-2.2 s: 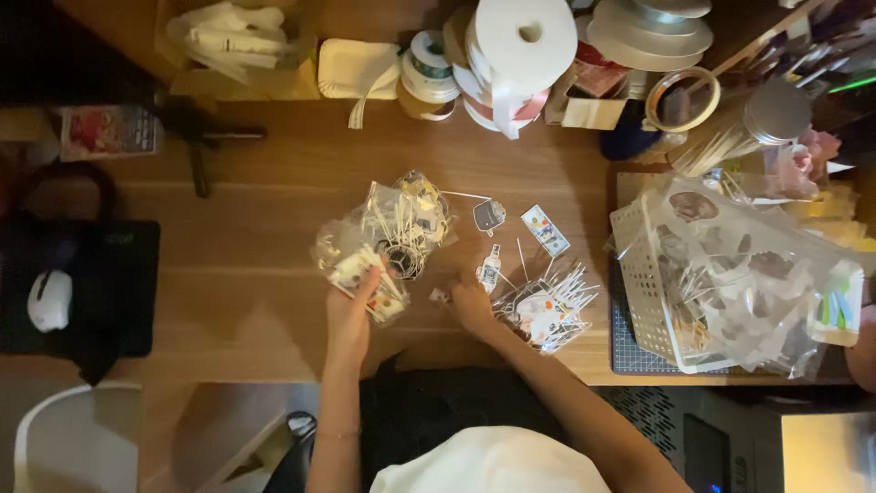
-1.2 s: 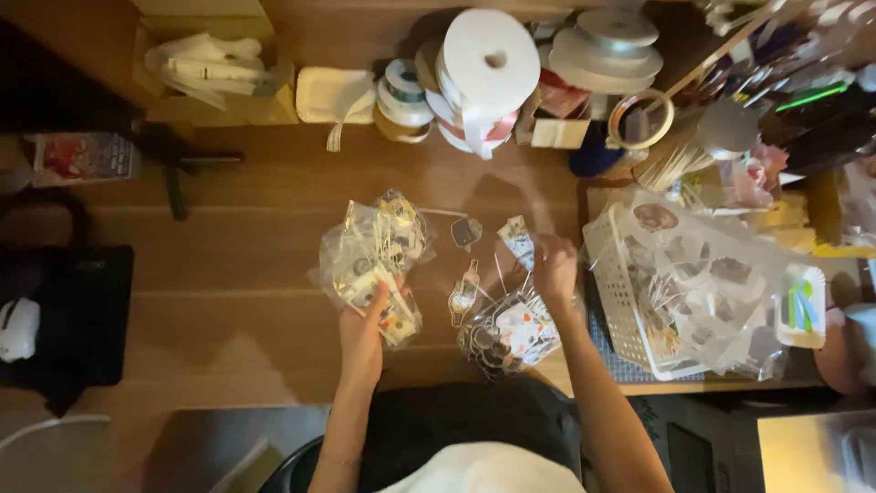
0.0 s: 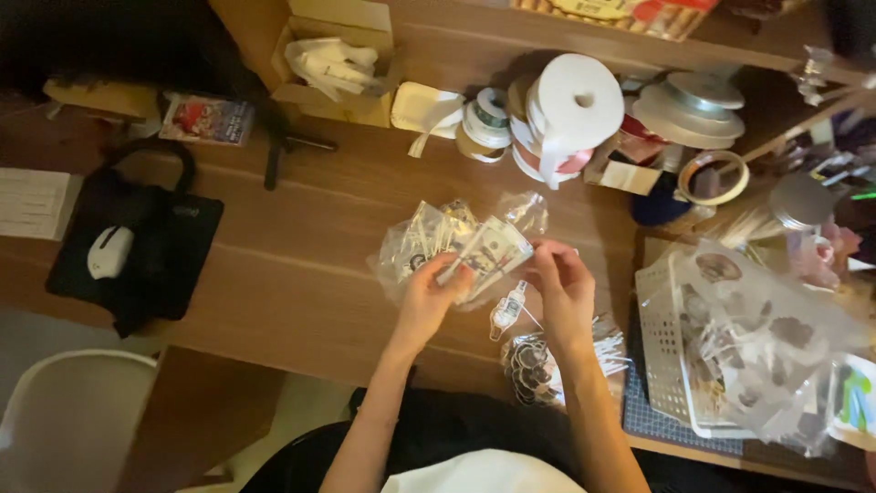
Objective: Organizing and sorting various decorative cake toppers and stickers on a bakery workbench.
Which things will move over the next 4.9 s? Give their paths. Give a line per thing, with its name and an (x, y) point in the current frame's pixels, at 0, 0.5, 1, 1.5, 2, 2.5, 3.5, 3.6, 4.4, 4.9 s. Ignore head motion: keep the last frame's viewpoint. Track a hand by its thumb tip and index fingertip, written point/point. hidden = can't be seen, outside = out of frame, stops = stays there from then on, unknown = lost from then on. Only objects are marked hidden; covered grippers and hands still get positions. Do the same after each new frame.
small clear bag of dollar-bill toppers: (490, 252) (511, 264) (558, 253) (535, 252) (536, 258) (521, 319) (503, 312) hidden hidden hidden
clear bag of Mercedes-logo toppers: (415, 249) (415, 249) (415, 249) (415, 249) (415, 249) (415, 249) (437, 310) (437, 314) (523, 241) (516, 240)
left hand: (467, 276)/(470, 266) (481, 270)/(486, 254) (479, 259)/(492, 250) (492, 262)/(492, 246) (504, 281)/(501, 255) (461, 329)/(451, 312) (422, 351)/(426, 331) (420, 356)/(426, 336) (457, 211)/(468, 199) (466, 209)/(466, 197)
right hand: (537, 255)/(534, 247) (540, 264)/(539, 252) (593, 260)/(590, 254) (582, 265)/(575, 243) (564, 266)/(568, 254) (547, 316)/(571, 298) (518, 302)/(510, 298) (517, 300)/(489, 305) (574, 219)/(566, 202) (572, 220)/(571, 202)

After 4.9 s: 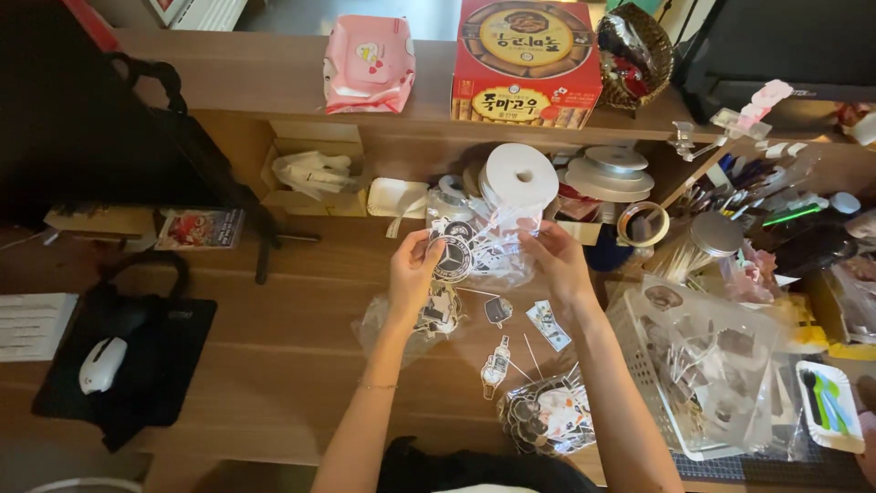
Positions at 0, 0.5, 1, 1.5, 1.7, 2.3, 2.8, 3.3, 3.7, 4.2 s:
clear bag of Mercedes-logo toppers: (475, 246) (474, 258) (506, 272) (475, 304) (470, 315) (477, 303) (529, 335) (553, 350) (484, 319) (508, 291)
large clear plastic topper bag: (422, 312) (422, 312) (399, 302) (403, 314) stops
bunch of black-and-white fashion toppers: (437, 307) (437, 307) (411, 295) (416, 310) stops
left hand: (440, 243)/(439, 235) (437, 255)/(435, 246) (383, 330)/(380, 327) (396, 346)/(386, 339) (406, 354)/(398, 344) (455, 374)/(465, 357) (476, 333)/(492, 363) (513, 346)/(520, 344) (456, 342)/(464, 338) (429, 340)/(410, 302)
right hand: (523, 237)/(520, 226) (528, 249)/(525, 241) (561, 282)/(563, 273) (529, 306)/(528, 298) (516, 318)/(518, 315) (528, 323)/(526, 306) (556, 360)/(552, 356) outside (581, 348)/(570, 339) (536, 301)/(535, 296)

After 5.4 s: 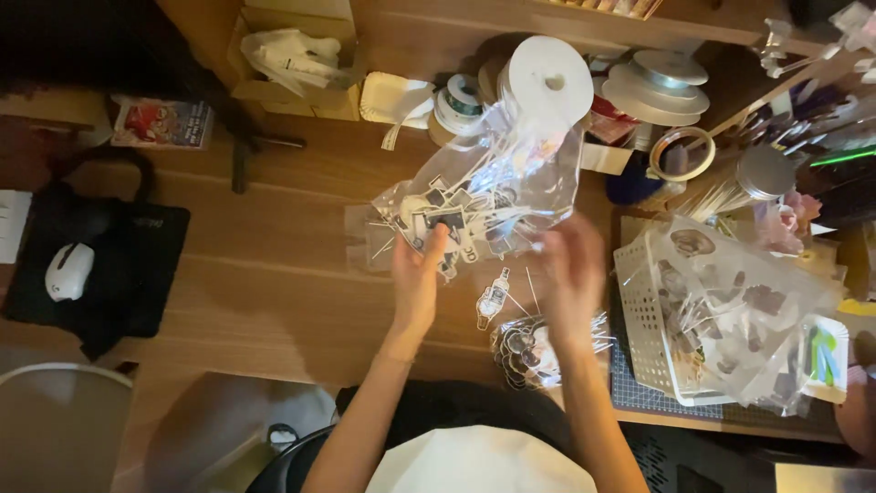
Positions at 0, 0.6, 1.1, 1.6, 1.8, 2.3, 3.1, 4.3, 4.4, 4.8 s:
large clear plastic topper bag: (486, 192) (486, 242) (491, 254) (488, 252) (481, 252) (463, 252) (453, 255) (466, 275) (463, 273) (450, 265)
bunch of black-and-white fashion toppers: (445, 219) (450, 250) (458, 256) (457, 252) (452, 252) (441, 249) (435, 250) (454, 261) (457, 262) (462, 271)
left hand: (441, 232)/(430, 211) (423, 249)/(422, 224) (427, 245)/(433, 228) (435, 231)/(437, 227) (429, 230)/(434, 220) (416, 231)/(415, 215) (415, 226)/(413, 215) (445, 228)/(439, 232) (444, 226)/(437, 232) (430, 220)/(420, 216)
right hand: (551, 233)/(560, 212) (594, 255)/(613, 219) (550, 274)/(550, 246) (516, 293)/(518, 243) (517, 288)/(506, 261) (502, 261)/(487, 244) (481, 272)/(472, 248) (451, 299)/(441, 279) (453, 297)/(448, 279) (473, 303)/(461, 286)

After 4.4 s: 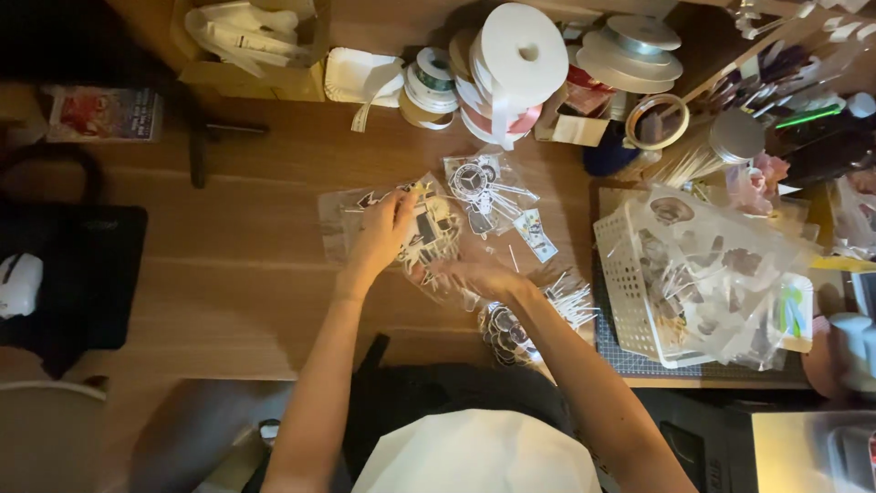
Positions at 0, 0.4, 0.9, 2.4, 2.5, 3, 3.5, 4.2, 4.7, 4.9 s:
large clear plastic topper bag: (435, 242) (422, 237) (380, 237) (270, 211) stops
bunch of black-and-white fashion toppers: (430, 234) (435, 244) (438, 269) (490, 225) (491, 226) (442, 240) (429, 239) (361, 245) (358, 247) (349, 240)
clear bag of yellow and black vehicle toppers: (363, 214) (363, 214) (363, 214) (366, 192) stops
clear bag of white, orange and black toppers: (532, 322) (532, 322) (532, 322) (532, 322) (532, 322) (532, 322) (532, 322) (533, 324) (523, 290) (472, 255)
round-faced wristwatch topper: hidden hidden hidden (516, 205) (517, 205) (462, 220) (458, 216) (405, 214) (365, 213) (358, 206)
left hand: (413, 197)/(407, 204) (399, 192)/(390, 190) (344, 194)/(344, 209) (368, 239)/(353, 214) (357, 233)/(345, 208) (418, 252)/(438, 253) (424, 233)/(439, 239) (341, 241)/(368, 228) (338, 244)/(361, 231) (328, 239)/(360, 227)
right hand: (427, 269)/(422, 252) (448, 274)/(435, 258) (454, 295)/(439, 286) (497, 260)/(490, 233) (497, 259)/(488, 238) (450, 276)/(443, 260) (435, 276)/(429, 274) (551, 353)/(555, 339) (543, 314)/(544, 308) (494, 261)/(492, 256)

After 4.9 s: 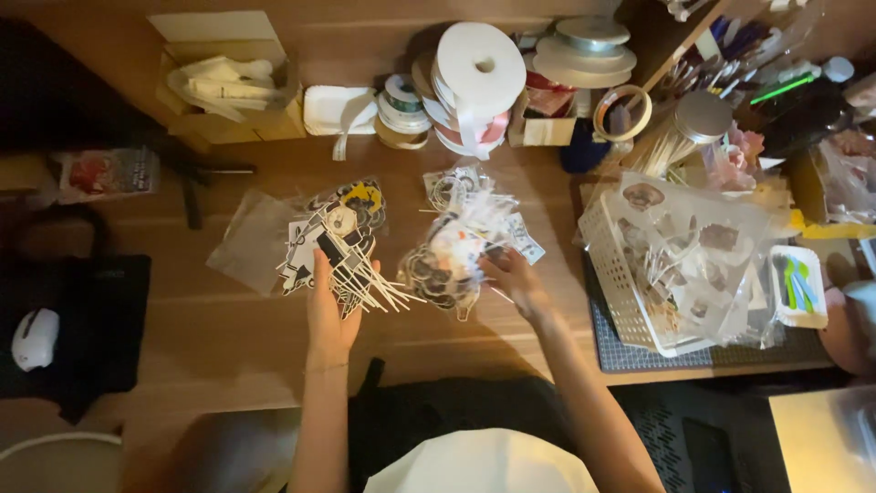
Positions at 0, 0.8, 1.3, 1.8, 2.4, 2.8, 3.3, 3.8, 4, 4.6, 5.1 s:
bunch of black-and-white fashion toppers: (335, 252) (348, 254) (422, 237) (415, 239) (398, 236) (399, 257) (377, 255) (405, 250) (404, 248) (448, 237) (461, 251)
clear bag of white, orange and black toppers: (456, 256) (397, 251) stops
wristwatch topper: (464, 279) (464, 279) (464, 279) (464, 279) (464, 279) (464, 279) (502, 285) (517, 276) stops
liquor bottle topper: (471, 265) (471, 265) (471, 265) (471, 265) (471, 265) (471, 265) (509, 268) (540, 261) (538, 259) (553, 276) (550, 259)
single dollar-bill topper: (524, 242) (524, 242) (524, 242) (524, 242) (524, 242) (524, 242) (524, 242) (530, 221) (520, 217) stops
round-faced wristwatch topper: (341, 219) (358, 223) (467, 216) (475, 215) (515, 214) (421, 244) (382, 241) (416, 236) (418, 235) (470, 227) hidden
left hand: (314, 253)/(346, 239) (332, 254)/(347, 246) (433, 240)/(441, 230) (419, 250)/(422, 228) (413, 245)/(419, 225) (416, 265)/(417, 250) (388, 256)/(386, 240) (420, 253)/(416, 235) (422, 253)/(422, 237) (467, 253)/(472, 238) (471, 291)/(472, 259)
right hand: (482, 261)/(481, 257) (470, 274)/(462, 266) (464, 234)/(462, 223) (480, 228)/(478, 227) (535, 222)/(528, 216) (471, 248)/(468, 244) (499, 302)/(504, 271) (537, 283)/(558, 249) (556, 274)/(578, 252) (555, 278)/(568, 277) (509, 253)/(498, 250)

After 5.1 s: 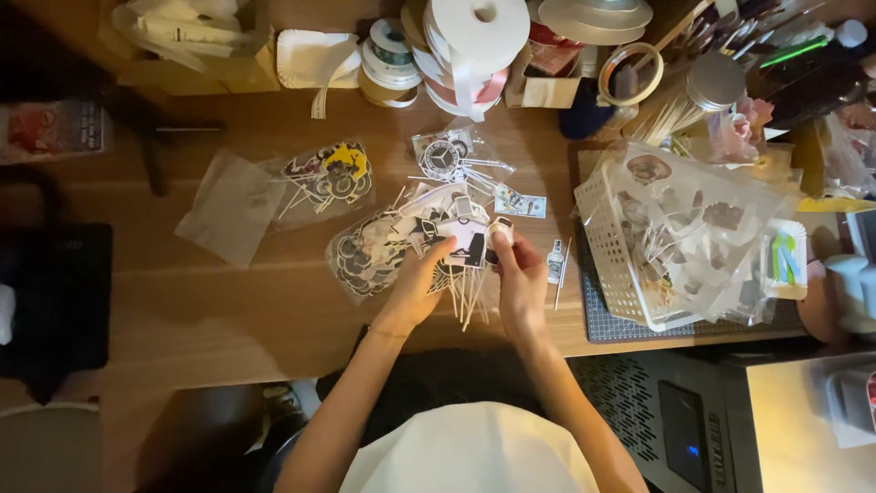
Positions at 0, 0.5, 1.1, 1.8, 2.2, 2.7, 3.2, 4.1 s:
bunch of black-and-white fashion toppers: (448, 233) (428, 228) (421, 221) (423, 221) (420, 221) (432, 221) (407, 219) (432, 226)
small bunch of white clothing toppers: (475, 244) (478, 241) (523, 233) (520, 238) (559, 235) (498, 248) (561, 227) (495, 249)
left hand: (458, 275)/(459, 242) (458, 244)/(449, 222) (440, 247)/(438, 223) (438, 234)/(432, 215) (436, 232)/(429, 216) (441, 235)/(439, 219) (433, 234)/(430, 220) (454, 244)/(449, 226)
right hand: (499, 236)/(487, 232) (497, 236)/(493, 233) (541, 229)/(527, 220) (526, 241)/(514, 233) (573, 231)/(562, 228) (507, 253)/(500, 247) (572, 230)/(566, 227) (501, 250)/(490, 234)

